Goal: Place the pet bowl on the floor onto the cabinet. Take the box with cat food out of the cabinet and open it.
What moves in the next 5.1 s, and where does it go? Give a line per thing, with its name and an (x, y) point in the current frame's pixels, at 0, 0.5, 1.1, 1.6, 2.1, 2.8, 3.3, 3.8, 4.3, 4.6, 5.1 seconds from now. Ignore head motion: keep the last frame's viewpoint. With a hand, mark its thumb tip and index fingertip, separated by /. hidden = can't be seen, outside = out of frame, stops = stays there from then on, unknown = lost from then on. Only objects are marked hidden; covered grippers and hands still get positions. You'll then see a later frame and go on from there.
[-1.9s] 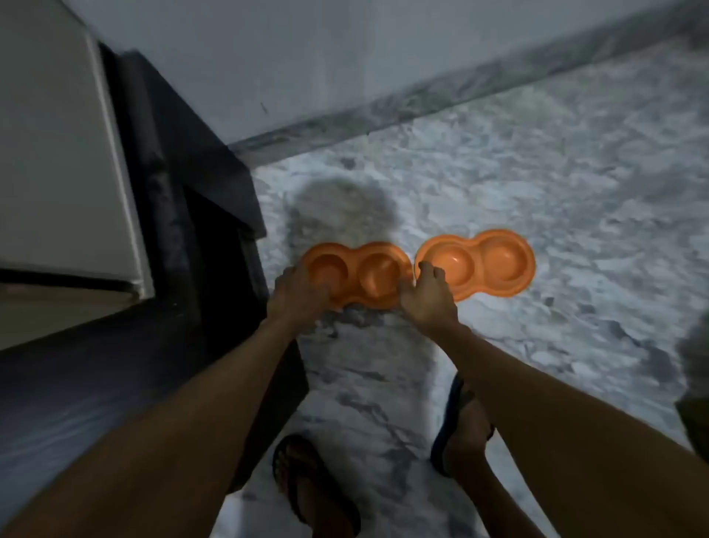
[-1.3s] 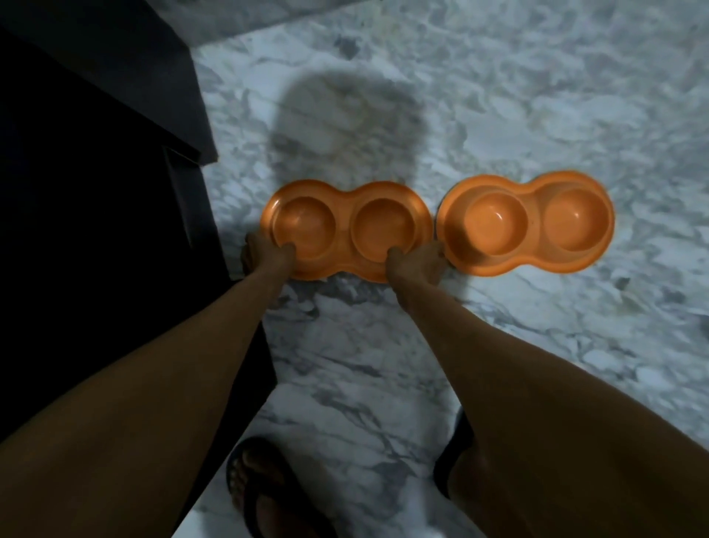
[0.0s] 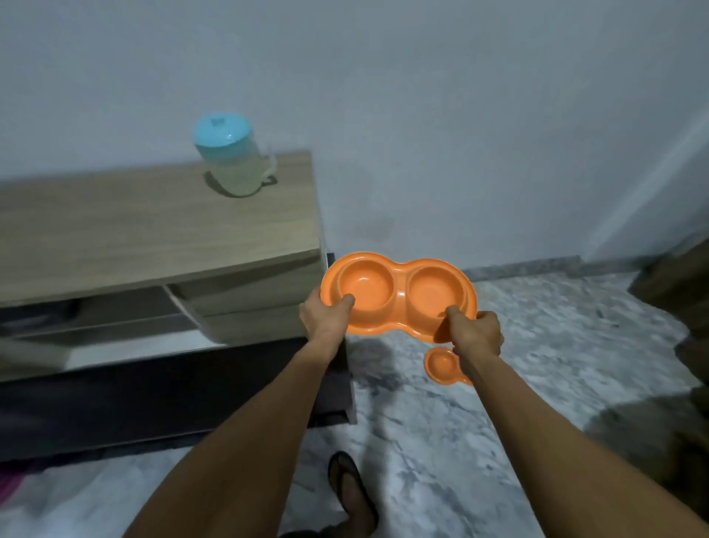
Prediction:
orange double pet bowl: (399, 295) (237, 292) (53, 249) (58, 225) (75, 229) stops
clear plastic cat food box: hidden (28, 320) (28, 320) (28, 320) (28, 320) (28, 320) (28, 320) (33, 321) outside outside outside
clear box lid with blue seal: hidden (32, 306) (32, 306) (32, 306) (32, 306) (32, 306) (32, 306) (32, 302) outside outside outside
left hand: (351, 296)/(339, 293) (170, 306)/(158, 310) outside outside (22, 227)/(14, 250) outside outside (1, 322)/(11, 319) outside outside outside
right hand: (448, 305)/(469, 316) (293, 283)/(323, 290) (99, 239)/(144, 244) (94, 215)/(132, 223) (108, 217)/(143, 227) outside/(22, 319) (42, 325)/(47, 331) (47, 305)/(64, 304) (9, 336)/(27, 337) outside outside

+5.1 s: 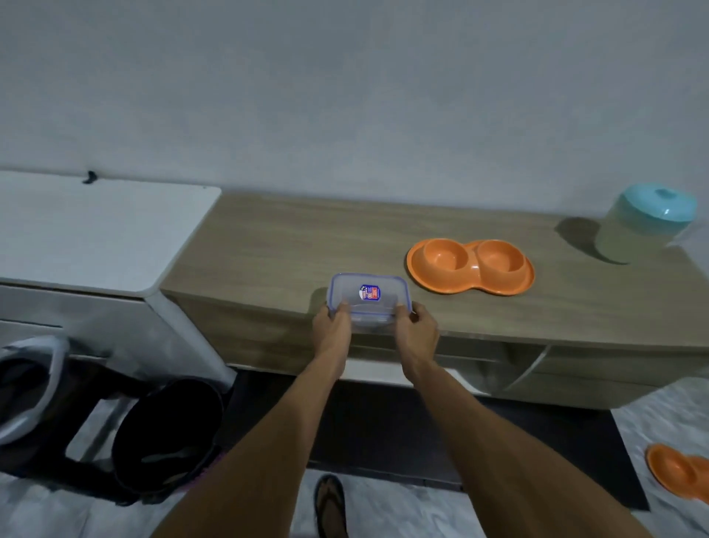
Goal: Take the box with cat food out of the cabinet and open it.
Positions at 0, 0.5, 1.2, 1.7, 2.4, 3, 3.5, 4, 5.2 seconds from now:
clear plastic cat food box: (369, 310) (359, 253) stops
clear box lid with blue seal: (369, 294) (359, 237) stops
left hand: (344, 304)/(347, 305) (340, 246)/(341, 247) (323, 218)/(322, 233) (325, 218)/(321, 236) (350, 231)/(333, 245) (354, 237)/(337, 242) (355, 236)/(338, 239) (352, 243)/(340, 240) (339, 239)/(338, 236)
right hand: (400, 302)/(395, 305) (383, 247)/(384, 250) (406, 226)/(401, 239) (397, 232)/(395, 241) (367, 212)/(372, 223) (359, 213)/(364, 219) (370, 263)/(367, 246) (352, 247)/(347, 232) (370, 270)/(371, 258)

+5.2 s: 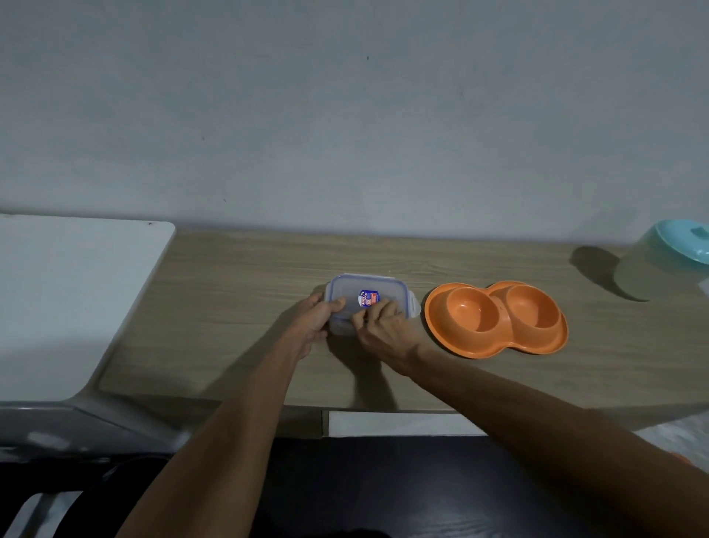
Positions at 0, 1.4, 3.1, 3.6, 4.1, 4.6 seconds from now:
right hand: (385, 334)/(385, 319) (377, 336)/(366, 317) unknown

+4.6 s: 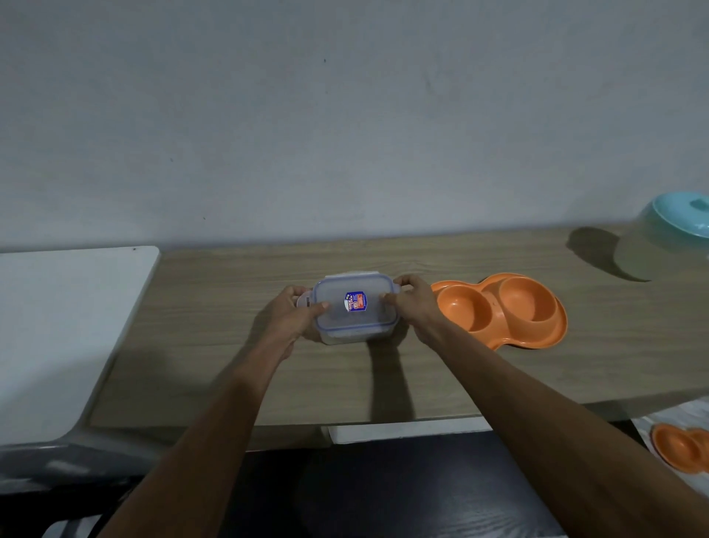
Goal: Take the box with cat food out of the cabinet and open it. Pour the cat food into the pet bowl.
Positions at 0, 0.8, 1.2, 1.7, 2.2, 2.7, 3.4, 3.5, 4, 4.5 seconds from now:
clear plastic cat food box: (357, 319) (357, 319) (357, 319) (357, 319) (357, 319) (357, 319) (359, 311) (368, 304) (498, 275) (521, 282)
clear box lid with blue seal: (356, 302) (355, 300) (351, 296) (361, 235) (356, 258) (353, 269) stops
left hand: (328, 305)/(312, 298) (326, 298)/(312, 292) (304, 300)/(316, 293) (316, 313)/(318, 301) (316, 310)/(318, 304) (316, 310)/(317, 304) (315, 313)/(324, 318) (317, 306)/(331, 319) (444, 340)/(427, 306) (450, 348)/(429, 314)
right hand: (383, 296)/(392, 287) (366, 330)/(359, 318) (373, 323)/(362, 312) (391, 225)/(378, 211) (377, 236)/(366, 229) (373, 251)/(364, 240) (390, 302)/(393, 310) (401, 293)/(402, 300) (527, 262)/(548, 281) (532, 282)/(561, 292)

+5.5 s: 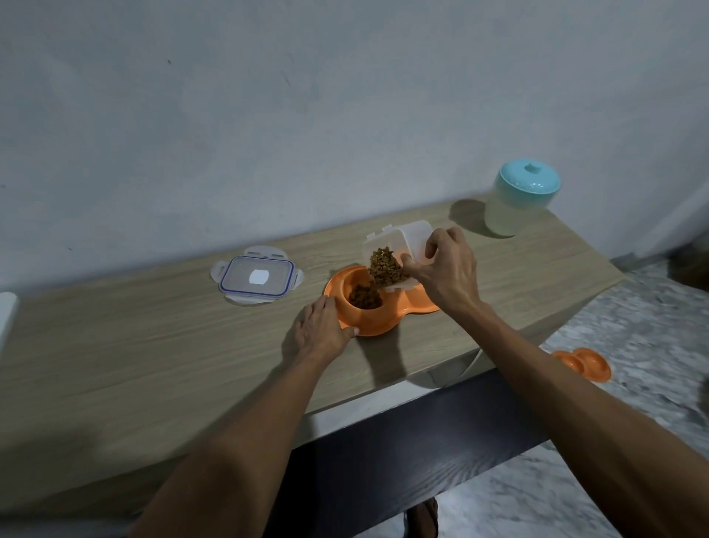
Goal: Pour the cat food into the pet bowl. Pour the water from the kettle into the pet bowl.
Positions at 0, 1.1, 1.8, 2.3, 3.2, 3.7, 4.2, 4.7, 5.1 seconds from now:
clear plastic cat food box: (399, 256) (346, 241) stops
water pitcher with blue lid: (520, 197) (520, 197) (520, 197) (520, 197) (506, 200) (495, 222) (477, 238) stops
left hand: (359, 330)/(336, 301) (381, 326)/(337, 289) (406, 294)/(362, 258) (467, 276)/(436, 247) (450, 280)/(427, 254) (447, 285)/(404, 255) (431, 289)/(390, 263) stops
right hand: (405, 257)/(429, 257) (376, 227)/(374, 230) (420, 223)/(416, 230) (562, 216)/(548, 220) (550, 182)/(553, 191) (540, 196)/(538, 206) (518, 206)/(527, 219) (512, 204)/(527, 215) (512, 201)/(527, 213)

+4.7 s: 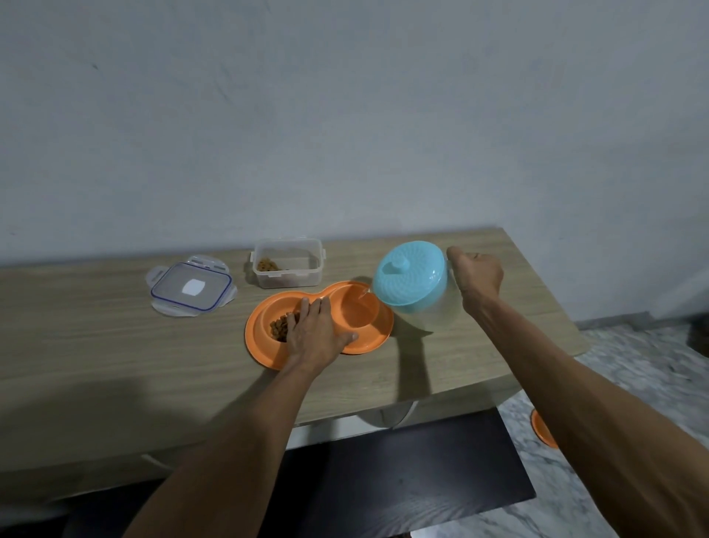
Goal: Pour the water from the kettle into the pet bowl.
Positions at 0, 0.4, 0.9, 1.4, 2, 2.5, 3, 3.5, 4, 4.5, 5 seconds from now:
water pitcher with blue lid: (418, 285) (418, 285) (419, 284) (421, 283) (421, 282) (422, 281) (423, 281) (422, 280) (423, 276) (422, 262) (418, 263)
right hand: (452, 254)/(461, 269) (450, 251)/(460, 267) (451, 250)/(461, 267) (452, 248)/(464, 265) (452, 247)/(465, 263) (452, 247)/(466, 262) (454, 247)/(468, 262) (453, 245)/(467, 260) (457, 244)/(471, 256) (455, 244)/(462, 253) (451, 242)/(451, 252)

